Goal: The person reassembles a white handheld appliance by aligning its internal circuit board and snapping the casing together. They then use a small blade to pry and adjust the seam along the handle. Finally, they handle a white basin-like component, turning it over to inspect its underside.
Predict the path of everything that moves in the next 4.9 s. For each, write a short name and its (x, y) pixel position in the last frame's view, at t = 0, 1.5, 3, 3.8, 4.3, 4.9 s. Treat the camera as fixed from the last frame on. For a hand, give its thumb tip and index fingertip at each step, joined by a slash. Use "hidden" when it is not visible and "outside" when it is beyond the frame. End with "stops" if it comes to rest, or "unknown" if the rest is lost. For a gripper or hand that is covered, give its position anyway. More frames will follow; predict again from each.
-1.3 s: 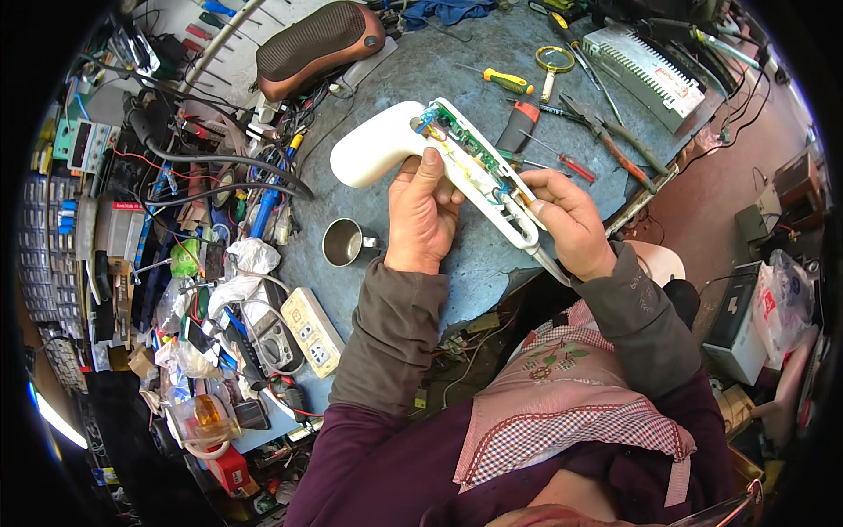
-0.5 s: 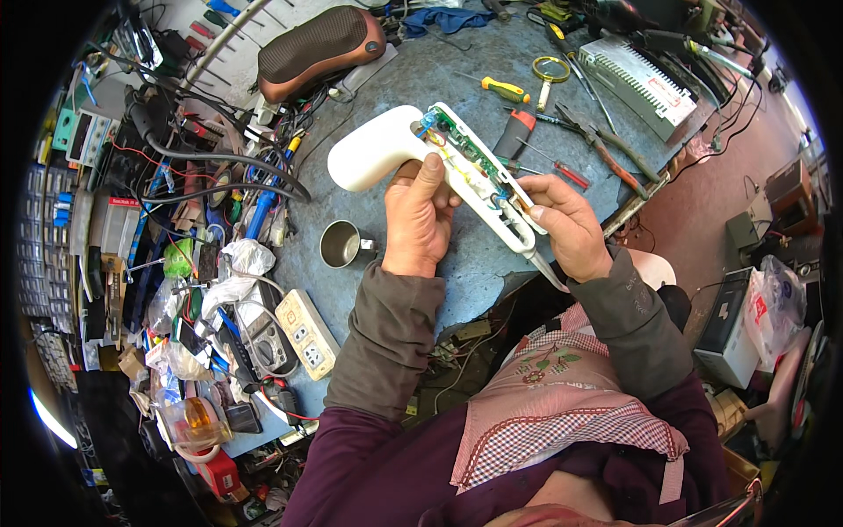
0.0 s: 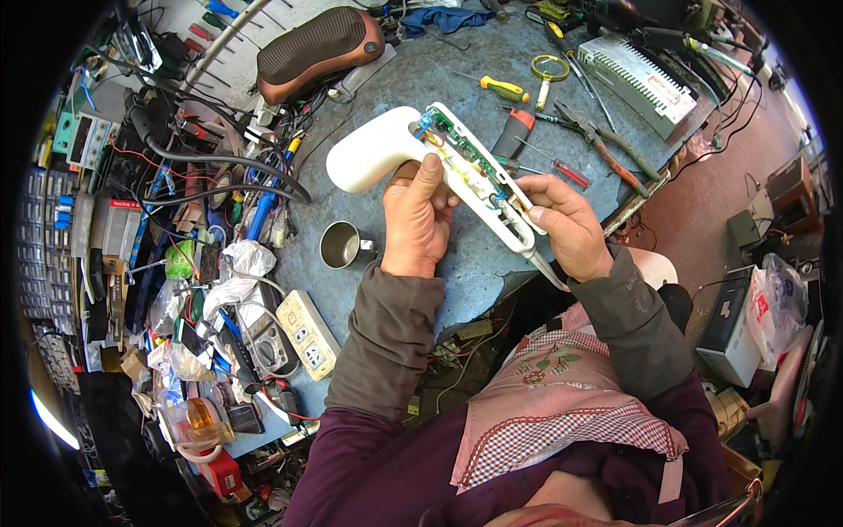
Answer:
left hand: (428, 155)/(439, 159) (425, 150)/(444, 156) (432, 150)/(450, 146) stops
right hand: (534, 215)/(508, 187) (533, 217)/(508, 186) (536, 205)/(511, 170) (537, 205)/(513, 169) (539, 206)/(513, 171) (533, 204)/(507, 177)

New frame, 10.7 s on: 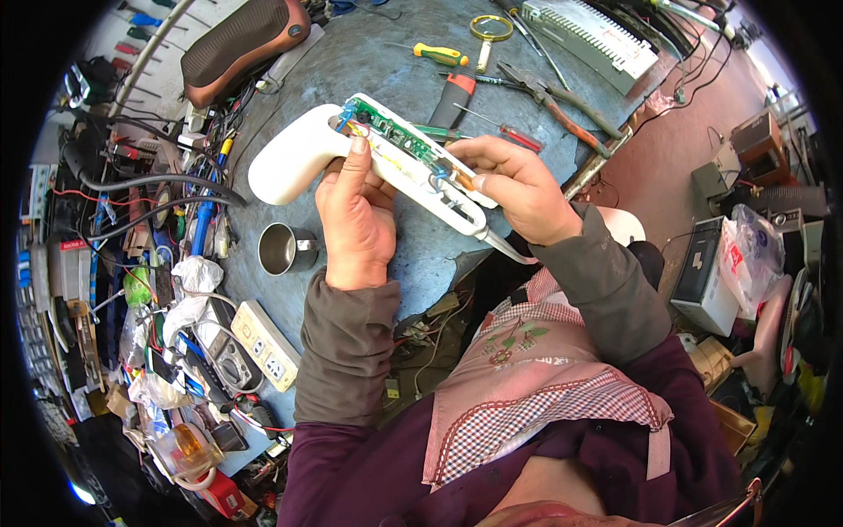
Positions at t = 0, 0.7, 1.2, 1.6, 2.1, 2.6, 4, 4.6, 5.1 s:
left hand: (349, 140)/(370, 128) (355, 163)/(366, 125) (371, 172)/(381, 122) (352, 143)/(388, 116) (359, 142)/(386, 135) (373, 142)/(392, 122) (377, 143)/(406, 138) (339, 132)/(395, 125) (343, 132)/(392, 133)
right hand: (471, 179)/(441, 152) (466, 196)/(440, 168) (462, 197)/(438, 170) (460, 197)/(439, 170) (442, 242)/(426, 202) (452, 226)/(433, 188) (458, 209)/(443, 180) (457, 224)/(437, 188) (454, 232)/(433, 199)

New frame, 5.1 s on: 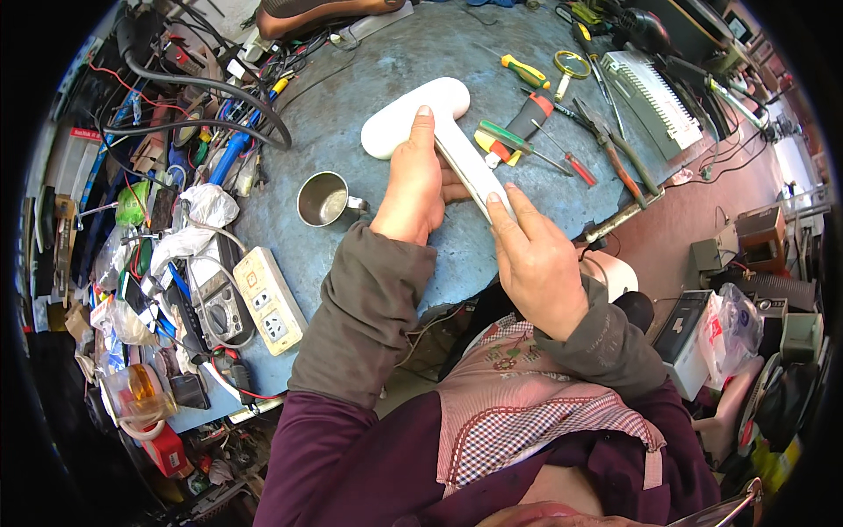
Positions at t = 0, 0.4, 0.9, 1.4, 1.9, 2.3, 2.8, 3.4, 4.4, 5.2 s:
white handheld appliance: (445, 137) (434, 131) (439, 137) (435, 129) (448, 129) (423, 130) (418, 129) (436, 129) (441, 134) (431, 134)
left hand: (421, 108)/(460, 126) (415, 102)/(441, 109) (417, 108)/(438, 112) (447, 129)/(445, 116) (437, 127)/(459, 117) (368, 99)/(439, 112) (362, 101)/(430, 116) (440, 120)/(449, 123) (444, 116)/(449, 114) (437, 140)/(435, 121)
right hand: (502, 235)/(494, 197) (477, 213)/(472, 180) (477, 220)/(469, 172) (473, 223)/(472, 184) (480, 232)/(488, 209) (471, 237)/(492, 193) (464, 229)/(480, 189) (473, 220)/(482, 190) (492, 191)/(472, 199) (477, 196)/(459, 192)

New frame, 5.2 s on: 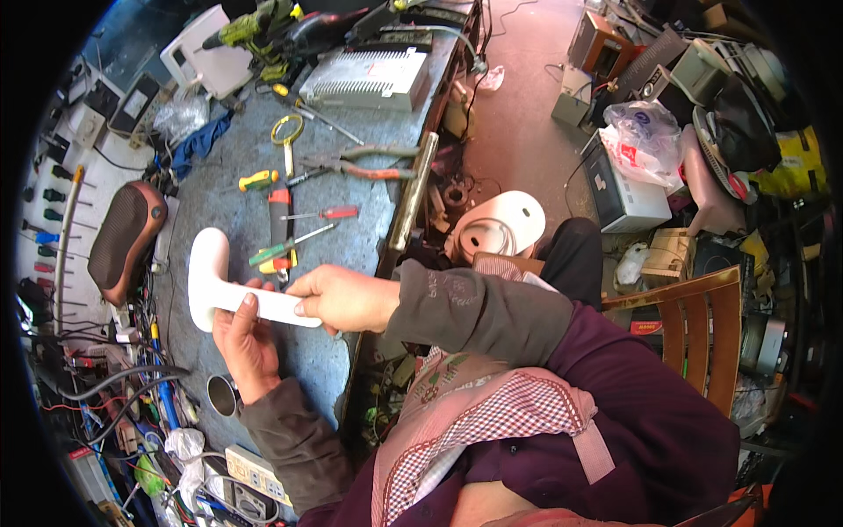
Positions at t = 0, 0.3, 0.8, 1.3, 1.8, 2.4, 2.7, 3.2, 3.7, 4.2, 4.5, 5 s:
white handheld appliance: (238, 298) (238, 304) (228, 300) (233, 306) (248, 285) (263, 282) (272, 276) (272, 272) (264, 278) (255, 288) (265, 287) (257, 282)
left hand: (246, 297)/(240, 281) (232, 297)/(235, 269) (240, 287)/(243, 278) (258, 289)/(255, 284) (283, 293)/(293, 277) (288, 288)/(304, 270) (301, 286)/(314, 272) (309, 287)/(312, 264) (292, 280)/(302, 264) (247, 278)/(283, 265) (251, 280)/(290, 267) (244, 286)/(270, 259)
right hand: (295, 309)/(290, 313) (308, 296)/(300, 313) (318, 328)/(299, 288) (324, 338)/(304, 309) (245, 276)/(243, 266) (272, 273)/(256, 238) (284, 284)/(256, 230) (286, 284)/(256, 233) (284, 265)/(267, 247) (314, 307)/(305, 285) (306, 305)/(315, 312) (307, 313)/(298, 300)

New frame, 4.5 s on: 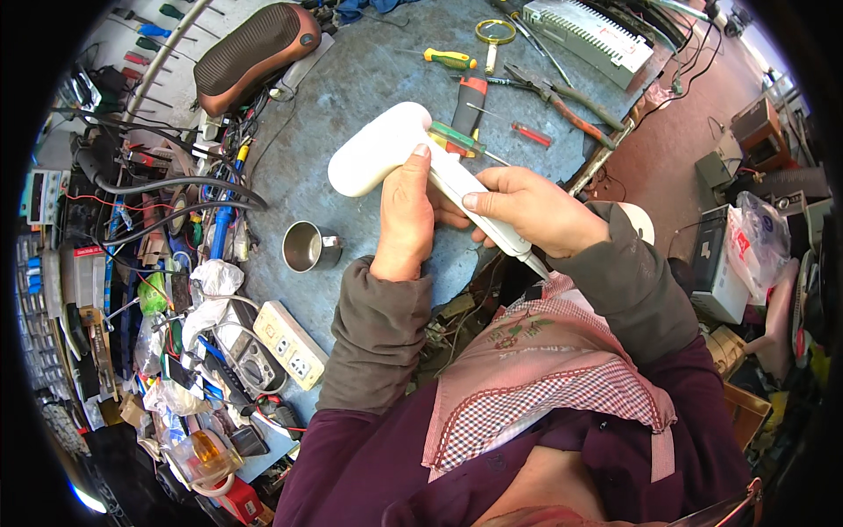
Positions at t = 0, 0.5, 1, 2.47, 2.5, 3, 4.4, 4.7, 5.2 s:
white handheld appliance: (423, 158) (419, 148) (398, 159) (423, 139) (423, 140) (427, 144) (406, 148) (409, 162) (406, 158)
left hand: (414, 144)/(454, 154) (404, 145)/(440, 135) (356, 142)/(390, 131) (481, 187)/(459, 141) (479, 186)/(459, 140) (460, 166)/(470, 155) (392, 142)/(411, 134) (367, 141)/(401, 139) (419, 159)/(413, 138)
right hand: (464, 198)/(459, 210) (461, 207)/(450, 189) (474, 229)/(460, 209) (508, 206)/(496, 171) (506, 205)/(493, 170) (495, 176)/(462, 177) (473, 204)/(461, 212) (472, 248)/(462, 235) (459, 243)/(470, 228)

